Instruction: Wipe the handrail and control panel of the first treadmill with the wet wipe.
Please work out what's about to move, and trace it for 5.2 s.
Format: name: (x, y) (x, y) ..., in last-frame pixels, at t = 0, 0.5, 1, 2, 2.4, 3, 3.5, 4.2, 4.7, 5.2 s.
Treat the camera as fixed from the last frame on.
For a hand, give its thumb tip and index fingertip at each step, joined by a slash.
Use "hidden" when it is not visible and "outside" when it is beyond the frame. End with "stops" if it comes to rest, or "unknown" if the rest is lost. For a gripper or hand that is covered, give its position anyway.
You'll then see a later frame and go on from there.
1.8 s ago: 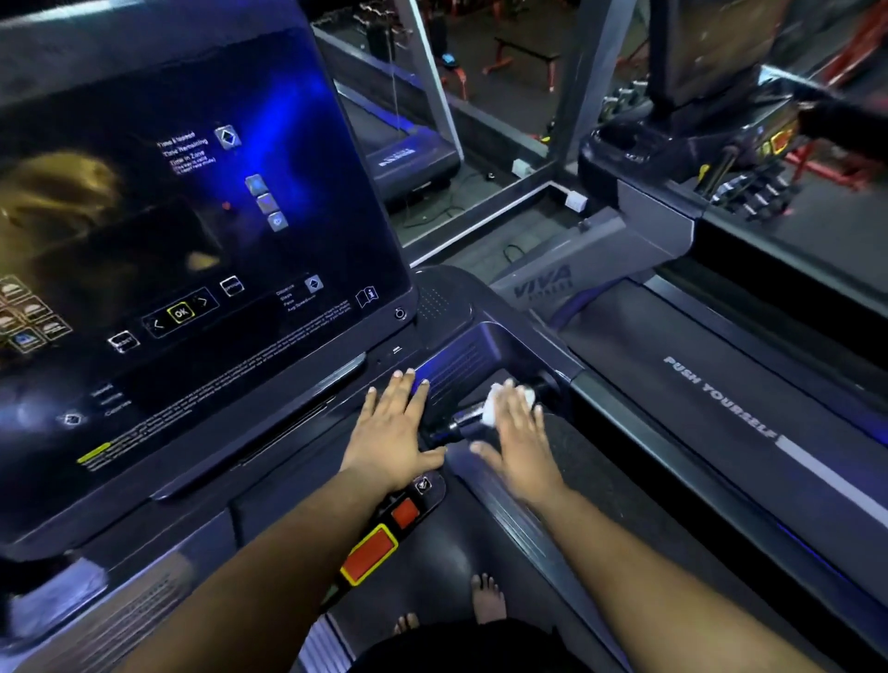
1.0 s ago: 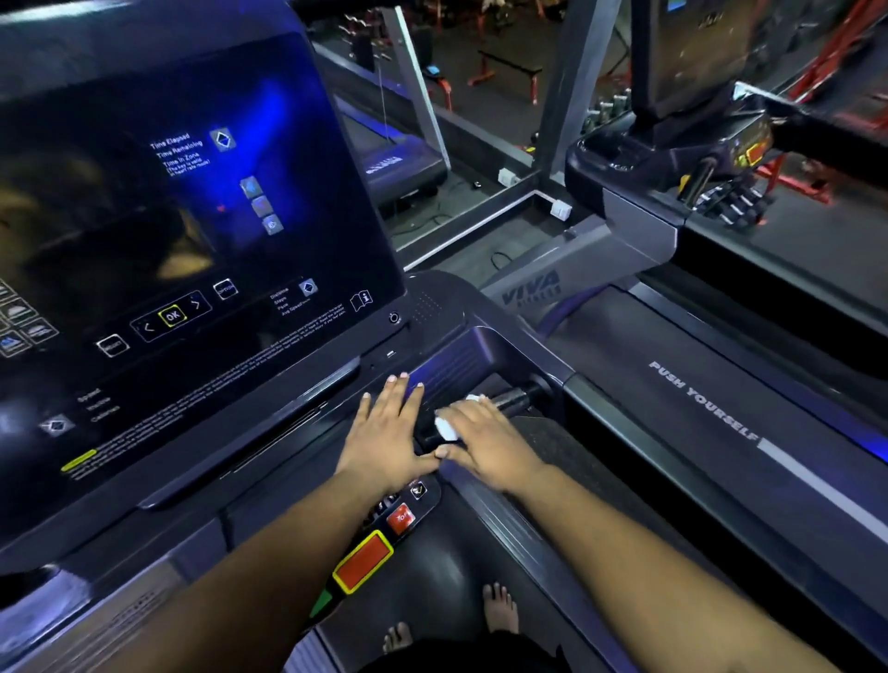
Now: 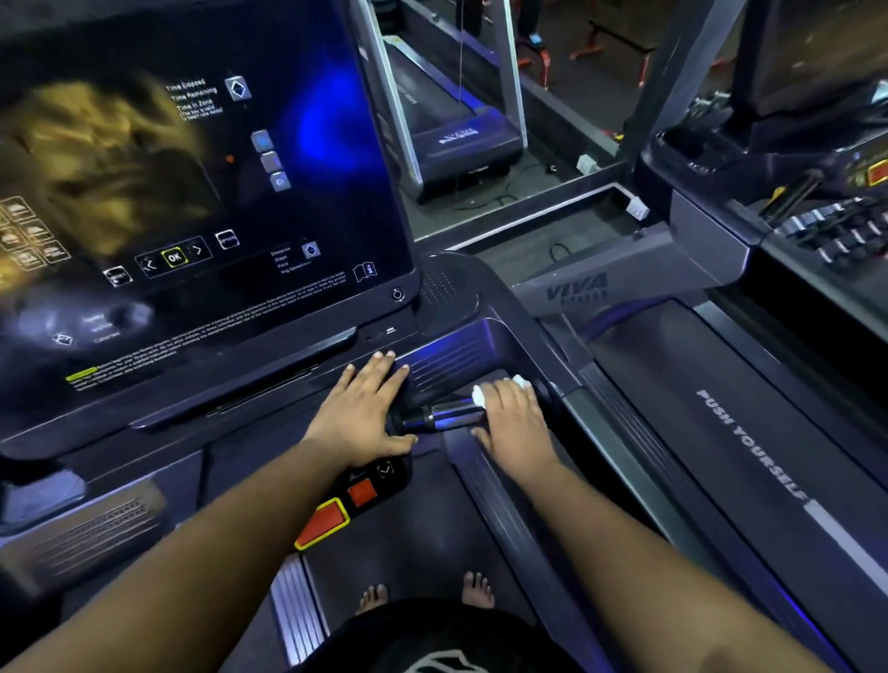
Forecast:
white wet wipe: (497, 391) (494, 424) (591, 431) (640, 485) (635, 475) (685, 548) outside outside (729, 646) (686, 576)
left hand: (418, 436)/(403, 360) (423, 436)/(429, 362) (490, 464)/(517, 397) (550, 483)/(581, 410) (566, 502)/(606, 434) (601, 562)/(646, 493) (654, 646)/(701, 573) (639, 629)/(682, 556) (626, 604)/(666, 530) (580, 542)/(612, 474)
right hand: (478, 439)/(485, 394) (515, 441)/(490, 416) (571, 466)/(596, 419) (609, 538)/(643, 474) (595, 524)/(630, 456) (673, 602)/(689, 533) outside outside outside/(696, 652) (695, 637)/(658, 581)

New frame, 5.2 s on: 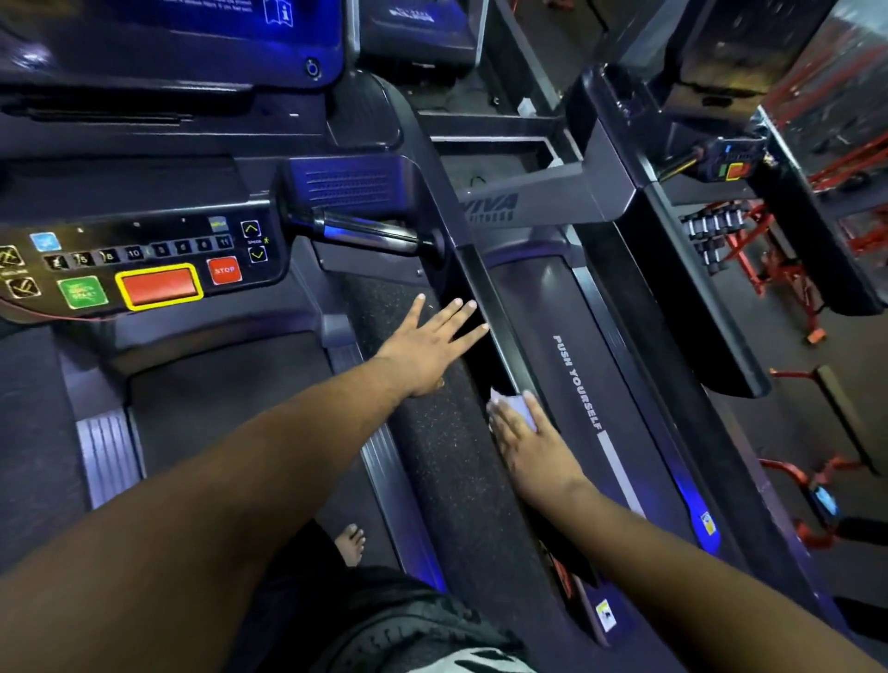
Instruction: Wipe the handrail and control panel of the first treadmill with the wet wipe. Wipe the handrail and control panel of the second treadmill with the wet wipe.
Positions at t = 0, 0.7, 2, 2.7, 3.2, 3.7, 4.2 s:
white wet wipe: (513, 408) (482, 333) (478, 322) (513, 412) (521, 470) (629, 507) (630, 459)
left hand: (436, 376)/(480, 318) (407, 313)/(452, 262) (417, 291)/(466, 260) (441, 367)/(497, 324) (472, 438)/(535, 397) (543, 437)/(603, 370) (630, 497)/(606, 390)
right hand: (505, 452)/(490, 411) (476, 374)/(460, 334) (469, 363)/(465, 310) (527, 452)/(501, 414) (580, 482)/(548, 444) (656, 514)/(650, 483) (665, 434)/(652, 422)

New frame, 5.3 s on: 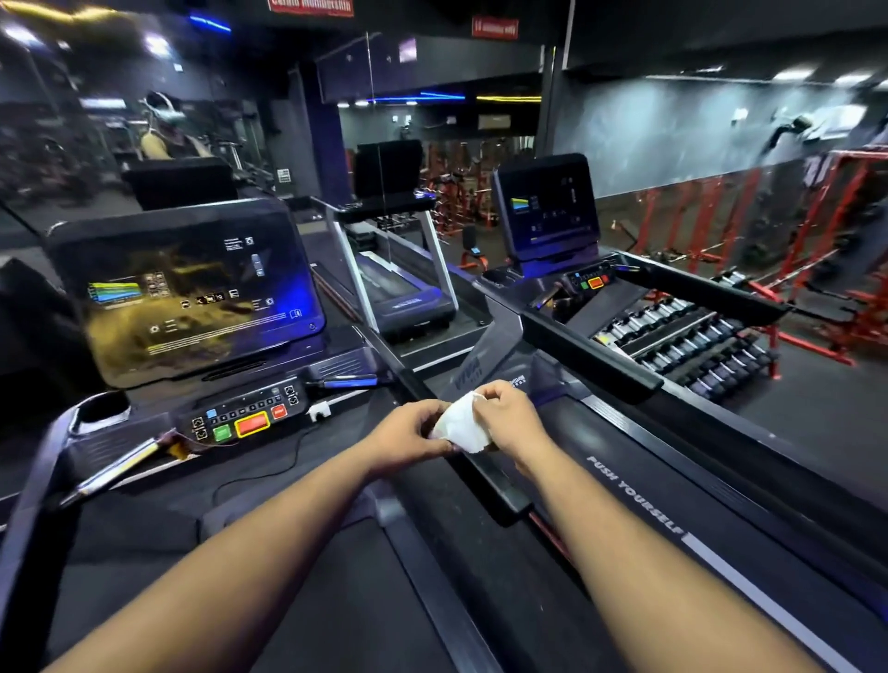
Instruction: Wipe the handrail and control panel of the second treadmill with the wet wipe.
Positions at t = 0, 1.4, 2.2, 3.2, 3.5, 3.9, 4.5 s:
white wet wipe: (462, 423) (577, 468) (518, 465) (540, 458) (532, 445) (519, 481) (512, 463)
left hand: (458, 451)/(457, 422) (561, 463)/(575, 459) (501, 456)/(497, 435) (521, 457)/(512, 444) (508, 463)/(500, 452) (489, 465)/(467, 453) (484, 467)/(456, 460)
right hand: (475, 401)/(471, 400) (604, 454)/(586, 450) (512, 449)/(504, 438) (541, 447)/(539, 443) (530, 437)/(527, 435) (530, 492)/(506, 471) (536, 487)/(492, 461)

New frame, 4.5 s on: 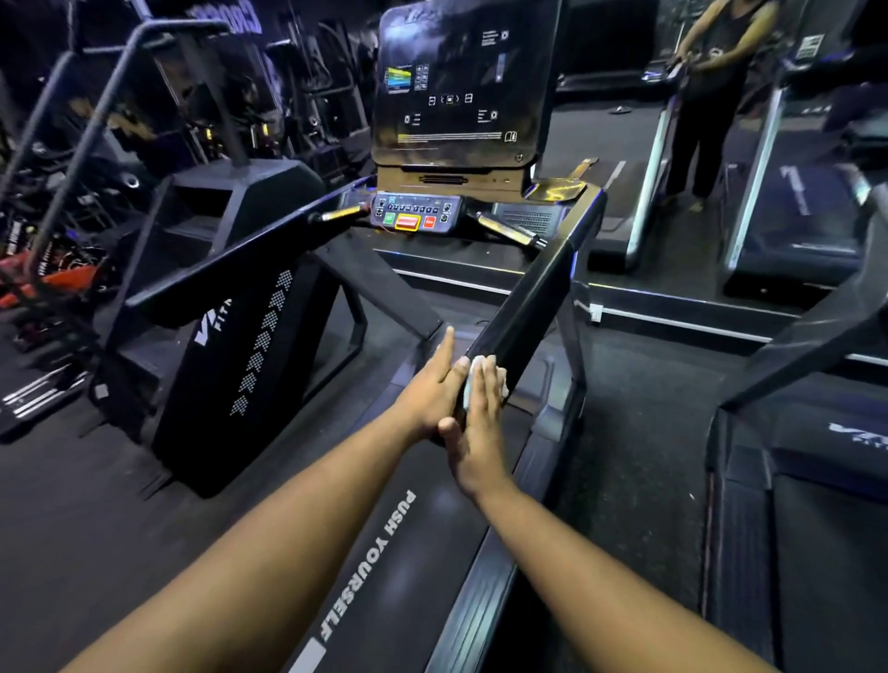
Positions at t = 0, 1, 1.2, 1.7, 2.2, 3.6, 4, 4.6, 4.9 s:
white wet wipe: (476, 377) (469, 406) (487, 387) (493, 399) (489, 346) (517, 344) (506, 368) (519, 343) (503, 345)
left hand: (461, 362)/(450, 332) (479, 361)/(468, 336) (479, 365)/(470, 339) (479, 366)/(474, 339) (476, 364)/(475, 337) (473, 365)/(480, 332) stops
right hand: (441, 412)/(478, 365) (437, 445)/(473, 384) (463, 413)/(499, 372) (475, 407)/(505, 384) (476, 360)/(505, 329) (500, 350)/(524, 331) (491, 379)/(512, 357) (503, 343)/(527, 324) (487, 353)/(501, 321)

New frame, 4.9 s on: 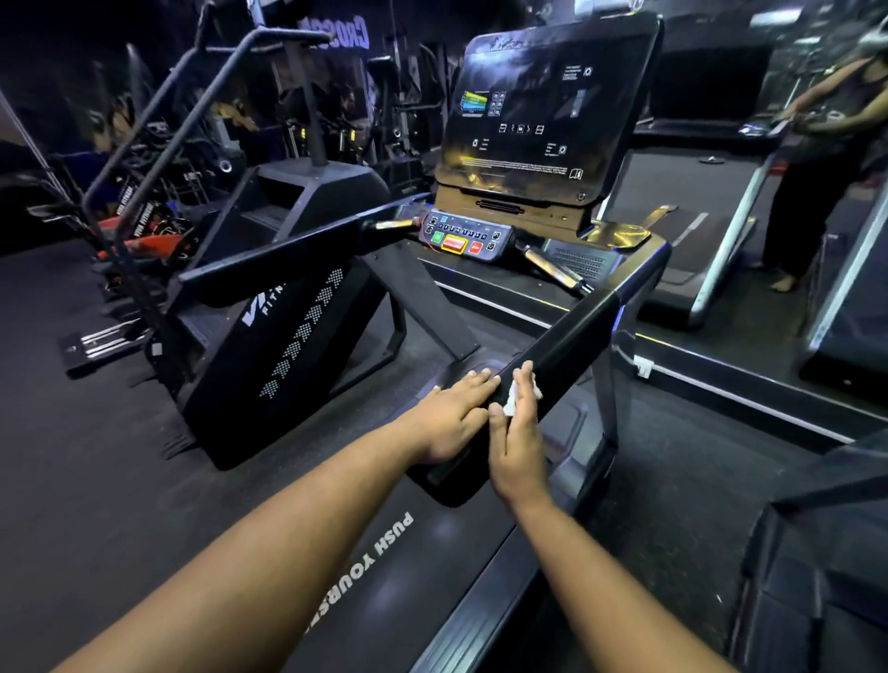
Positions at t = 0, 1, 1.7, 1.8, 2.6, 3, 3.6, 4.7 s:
white wet wipe: (515, 395) (506, 390) (551, 364) (546, 374) (552, 343) (552, 335) (585, 330) (557, 360)
left hand: (480, 407)/(494, 372) (479, 411)/(488, 371) (479, 410)/(487, 373) (479, 410)/(489, 374) (485, 410)/(495, 373) (512, 400)/(517, 357) (523, 393)/(523, 351) (523, 385)/(525, 352)
right hand: (495, 401)/(519, 369) (507, 408)/(499, 369) (523, 387)/(555, 358) (511, 401)/(545, 370) (527, 371)/(551, 336) (537, 390)/(547, 329) (551, 356)/(578, 335) (520, 409)/(550, 368)

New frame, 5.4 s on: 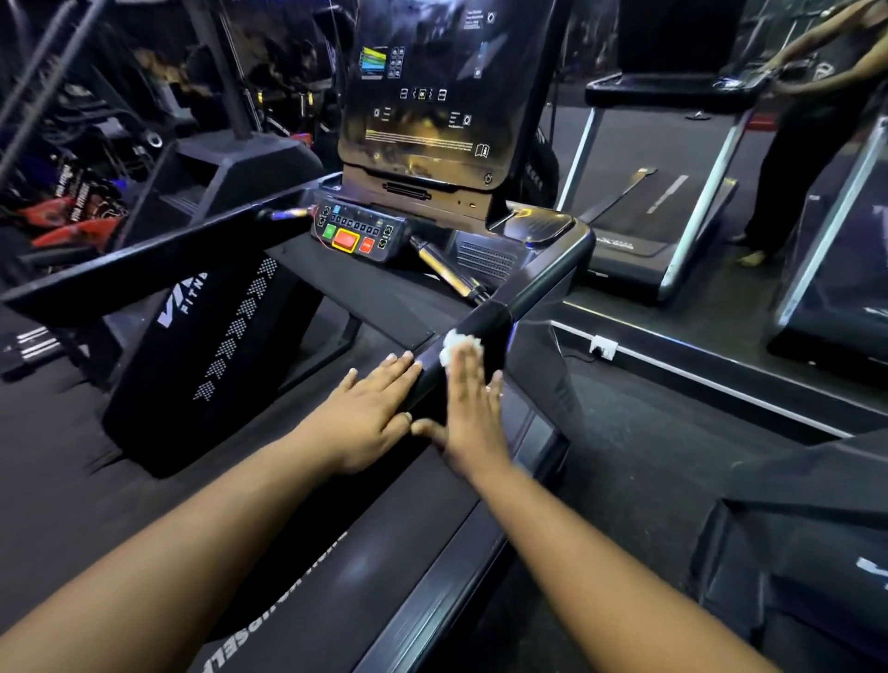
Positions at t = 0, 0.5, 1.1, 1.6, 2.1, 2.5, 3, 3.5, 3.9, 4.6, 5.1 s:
white wet wipe: (459, 348) (519, 314) (563, 278) (515, 268) (527, 275) (510, 331) (479, 345) (416, 366) (368, 408) (317, 452) outside
left hand: (406, 411)/(417, 357) (458, 367)/(461, 321) (487, 338)/(489, 297) (490, 338)/(488, 292) (491, 339)/(484, 299) (427, 397)/(439, 341) (358, 463)/(382, 392) (317, 503)/(331, 418) (318, 510)/(330, 421) (293, 505)/(312, 451) outside
right hand: (410, 420)/(458, 348) (476, 349)/(519, 317) (535, 277)/(558, 279) (510, 284)/(506, 265) (504, 308)/(525, 270) (469, 355)/(515, 330) (437, 346)/(495, 340) (369, 394)/(428, 340) (325, 477)/(376, 385) (317, 473)/(318, 450) outside/(199, 650)

